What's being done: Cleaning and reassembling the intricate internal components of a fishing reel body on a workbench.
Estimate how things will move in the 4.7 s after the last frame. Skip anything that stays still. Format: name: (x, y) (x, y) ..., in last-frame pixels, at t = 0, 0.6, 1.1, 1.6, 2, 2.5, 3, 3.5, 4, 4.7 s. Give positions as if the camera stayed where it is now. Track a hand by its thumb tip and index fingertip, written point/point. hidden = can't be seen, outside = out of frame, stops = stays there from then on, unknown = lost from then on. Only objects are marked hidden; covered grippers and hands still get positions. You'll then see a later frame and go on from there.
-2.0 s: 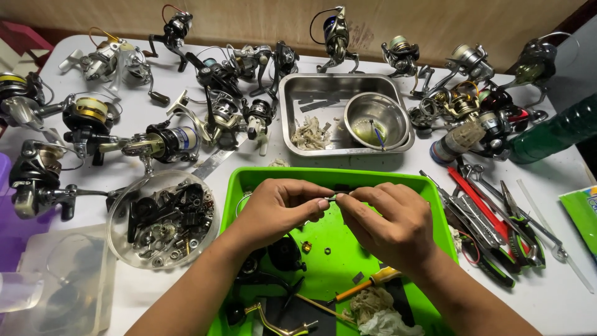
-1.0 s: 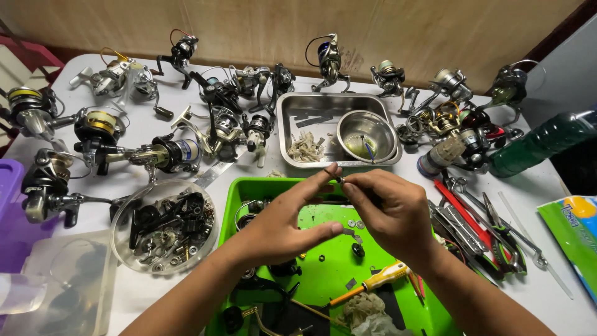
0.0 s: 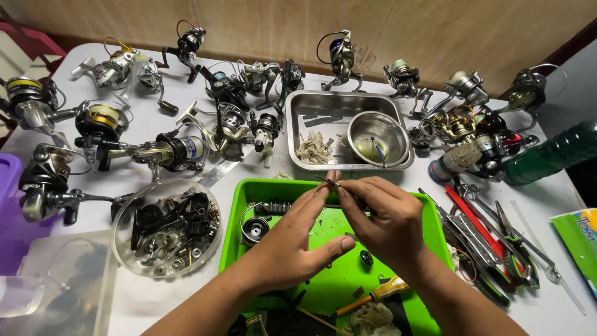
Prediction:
thin screwdriver with yellow handle: (354, 196) (355, 198) (346, 208) (349, 203) (334, 230) (342, 206) (330, 212) (340, 205) (341, 200) (337, 201)
small metal ball bearing: (332, 185) (335, 188) (326, 199) (330, 193) (315, 218) (325, 195) (314, 202) (324, 192) stops
left hand: (351, 241)/(337, 175) (350, 258)/(332, 192) (351, 256)/(336, 181) (352, 266)/(334, 181) (353, 271)/(331, 175) (352, 274)/(334, 179) (345, 258)/(325, 172) (344, 263)/(330, 180) (345, 260)/(329, 179) (345, 257)/(323, 178)
right hand: (341, 189)/(341, 185) (341, 191)/(340, 187) (335, 202)/(333, 198) (336, 199)/(334, 197) (326, 215)/(328, 215) (331, 207)/(329, 205) (322, 208)/(323, 209) (331, 202)/(329, 198) (332, 198)/(329, 195) (327, 198)/(326, 197)

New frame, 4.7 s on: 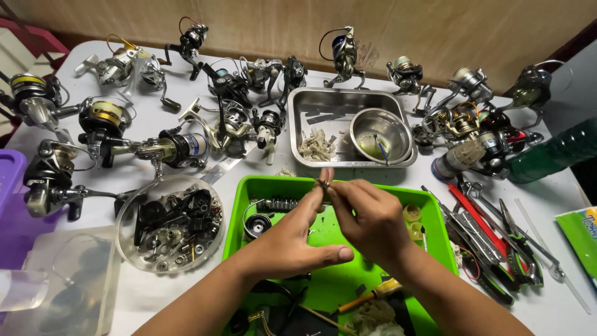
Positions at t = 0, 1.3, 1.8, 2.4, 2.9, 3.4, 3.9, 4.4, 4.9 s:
thin screwdriver with yellow handle: (340, 197) (327, 221) (336, 196) (332, 214) (351, 197) (347, 194) (333, 195) (350, 187) (352, 187)
small metal ball bearing: (325, 185) (312, 212) (326, 190) (320, 207) (333, 181) (331, 181) (325, 189) (337, 177) (338, 174)
left hand: (348, 252)/(326, 173) (350, 262)/(322, 167) (349, 273)/(330, 171) (348, 269)/(332, 170) (348, 263)/(334, 176) (330, 253)/(337, 172) (292, 227)/(336, 174) (301, 230)/(336, 180) (314, 241)/(338, 176)
right hand: (330, 193)/(328, 192) (326, 216)/(321, 211) (335, 196)/(331, 192) (330, 212)/(329, 212) (339, 189)/(338, 188) (335, 192)/(334, 191) (338, 194)/(332, 189) (345, 184)/(341, 181) (344, 186)/(343, 187)

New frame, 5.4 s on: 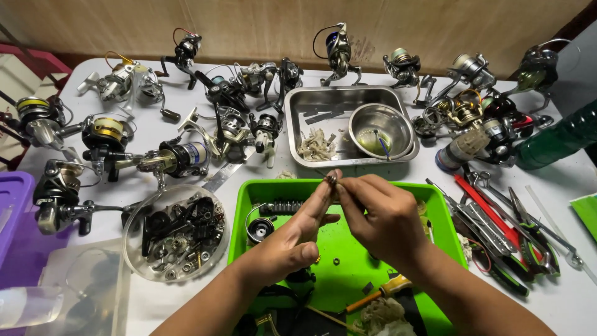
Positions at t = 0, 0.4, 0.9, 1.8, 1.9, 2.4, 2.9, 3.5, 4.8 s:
thin screwdriver with yellow handle: (347, 189) (339, 208) (341, 191) (350, 204) (354, 196) (350, 198) (344, 214) (332, 217) (352, 196)
small metal ball bearing: (331, 179) (323, 196) (326, 179) (330, 191) (334, 182) (330, 186) (320, 202) (311, 206) (328, 184)
left hand: (312, 250)/(336, 176) (312, 253)/(332, 177) (285, 228)/(329, 175) (336, 257)/(336, 178) (334, 256)/(336, 179) (319, 253)/(335, 178) (312, 250)/(335, 176) (292, 239)/(331, 178) (328, 237)/(332, 177)
right hand: (338, 194)/(336, 195) (332, 202)/(328, 201) (334, 187)/(332, 189) (337, 193)/(336, 196) (340, 190)/(338, 194) (337, 194)/(336, 196) (330, 201)/(329, 203) (323, 209)/(323, 210) (336, 192)/(333, 195)

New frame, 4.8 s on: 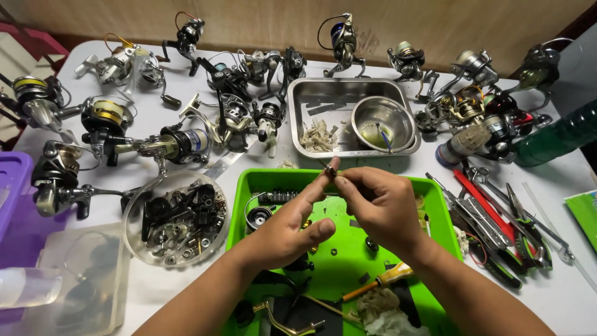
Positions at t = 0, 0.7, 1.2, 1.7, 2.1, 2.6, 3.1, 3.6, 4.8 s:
thin screwdriver with yellow handle: (354, 186) (344, 195) (360, 183) (357, 187) (360, 186) (362, 188) (361, 186) (352, 184) (352, 201)
small metal ball bearing: (331, 173) (328, 190) (323, 186) (328, 192) (326, 191) (328, 193) (327, 190) (317, 179) (314, 174)
left hand: (331, 224)/(335, 167) (323, 191)/(324, 173) (327, 194)/(326, 174) (329, 201)/(330, 180) (330, 203)/(324, 165) (333, 206)/(331, 185) (327, 202)/(325, 183) (313, 184)/(316, 169) (314, 179)/(314, 167)
right hand: (338, 182)/(335, 185) (339, 196)/(332, 199) (363, 183)/(351, 184) (361, 190)/(351, 190) (365, 190)/(354, 192) (365, 191)/(355, 191) (365, 190)/(355, 190) (355, 187)/(346, 188) (347, 177)/(337, 190)

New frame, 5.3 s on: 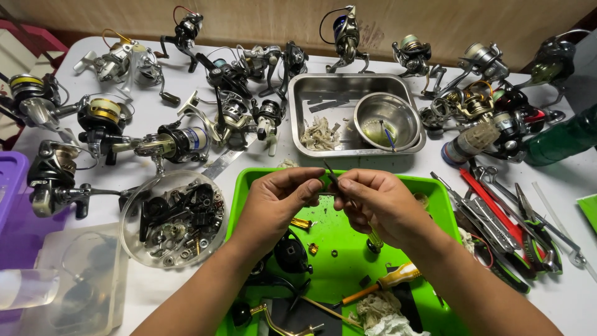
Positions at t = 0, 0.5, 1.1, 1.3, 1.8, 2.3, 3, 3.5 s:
thin screwdriver with yellow handle: (351, 201) (346, 198) (359, 201) (361, 201) (353, 195) (352, 184) (346, 192) (346, 193)
small metal ball bearing: (320, 180) (328, 186) (334, 183) (335, 187) (332, 194) (324, 187) stops
left hand: (319, 182)/(322, 171) (323, 187)/(324, 175) (326, 193)/(334, 187) (317, 189)/(329, 179) (329, 201)/(337, 184) (322, 190)/(326, 176) (320, 192)/(321, 176) (321, 192)/(321, 182)
right hand: (343, 181)/(333, 189) (342, 187)/(330, 190) (343, 184)/(334, 188) (342, 186)/(336, 192) (337, 198)/(331, 205) (354, 185)/(332, 171) (339, 206)/(326, 185) (336, 205)/(327, 184)

